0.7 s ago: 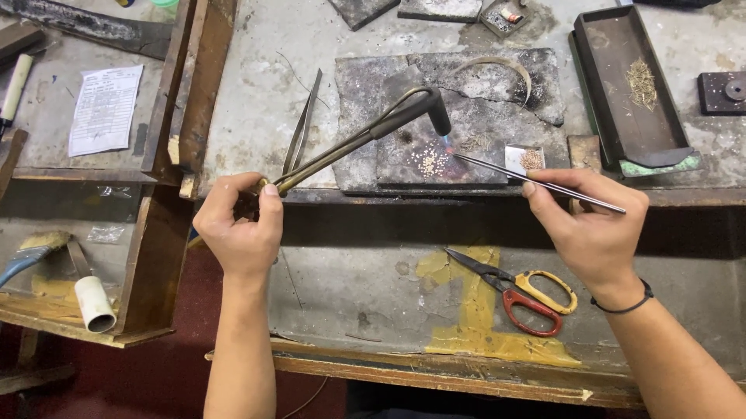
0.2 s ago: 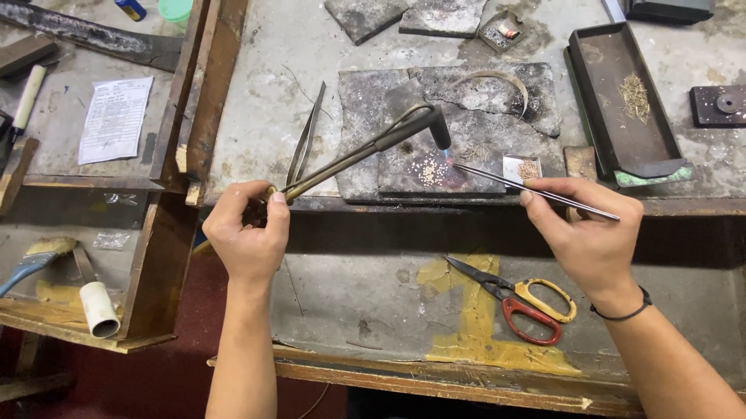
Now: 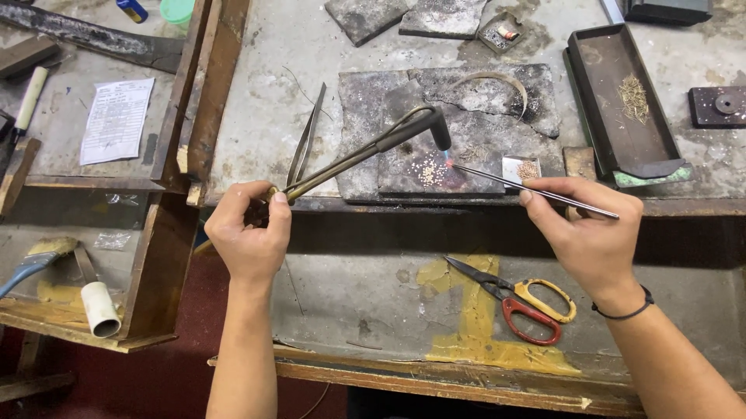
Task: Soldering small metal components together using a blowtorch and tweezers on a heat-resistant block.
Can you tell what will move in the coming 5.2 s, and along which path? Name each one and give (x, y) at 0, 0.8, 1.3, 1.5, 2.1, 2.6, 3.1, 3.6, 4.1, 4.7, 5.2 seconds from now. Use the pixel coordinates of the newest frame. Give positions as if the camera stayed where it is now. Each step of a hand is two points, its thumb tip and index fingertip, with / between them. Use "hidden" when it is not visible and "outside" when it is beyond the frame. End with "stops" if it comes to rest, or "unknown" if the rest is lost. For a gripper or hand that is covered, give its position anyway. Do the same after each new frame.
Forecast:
brass blowtorch with black nozzle: (357, 156) (331, 140) (335, 143) (336, 140) (336, 141) (335, 144) (338, 142) (340, 148) (343, 151) (351, 152) (352, 155)
long steel tweezers: (535, 191) (587, 189) (636, 189) (635, 188) (629, 186) (554, 201) (557, 204) (559, 214) (547, 210) (533, 213) (529, 214)
left hand: (274, 194)/(275, 192) (245, 194)/(243, 190) (251, 195)/(249, 189) (250, 194)/(247, 188) (249, 195)/(247, 187) (249, 194)/(246, 190) (251, 196)/(249, 189) (256, 195)/(256, 189) (258, 196)/(257, 190) (266, 196)/(267, 191) (270, 196)/(270, 192)
right hand: (528, 189)/(528, 184) (574, 184)/(575, 180) (624, 184)/(624, 181) (624, 185)/(622, 180) (619, 184)/(628, 176) (546, 199)/(551, 194) (547, 198)/(549, 196) (549, 210)/(552, 208) (539, 210)/(540, 206) (520, 218)/(524, 208) (521, 218)/(523, 213)

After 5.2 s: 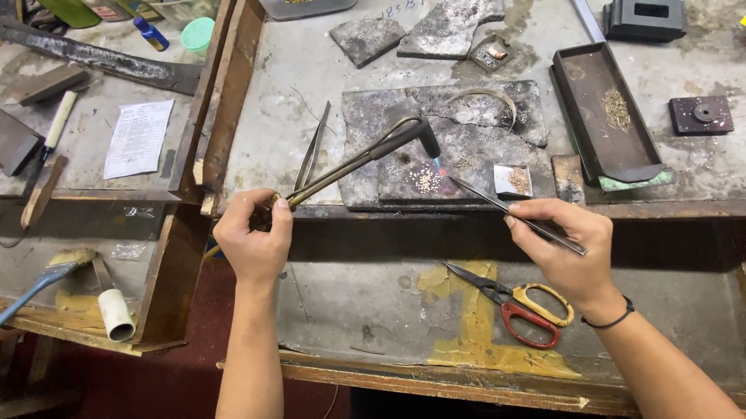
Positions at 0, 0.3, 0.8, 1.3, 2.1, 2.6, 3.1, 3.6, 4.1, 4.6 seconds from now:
brass blowtorch with black nozzle: (353, 164) (354, 163) (352, 163) (335, 151) (338, 154) (337, 155) (341, 159) stops
long steel tweezers: (518, 215) (515, 215) (511, 216) (517, 215) (614, 202) (613, 199) (572, 205) (549, 204) (554, 210) (551, 212)
left hand: (278, 201)/(278, 198) (278, 202)/(279, 198) (275, 195)/(275, 193) (260, 197)/(256, 193) (261, 201)/(259, 195) (260, 200)/(258, 196) (265, 202)/(265, 196) stops
right hand: (510, 219)/(512, 214) (505, 221)/(508, 214) (502, 218)/(501, 214) (508, 217)/(510, 215) (605, 198)/(603, 195) (603, 198)/(603, 194) (562, 203)/(565, 197) (543, 202)/(546, 198) (546, 207)/(548, 205) (542, 212)/(545, 208)

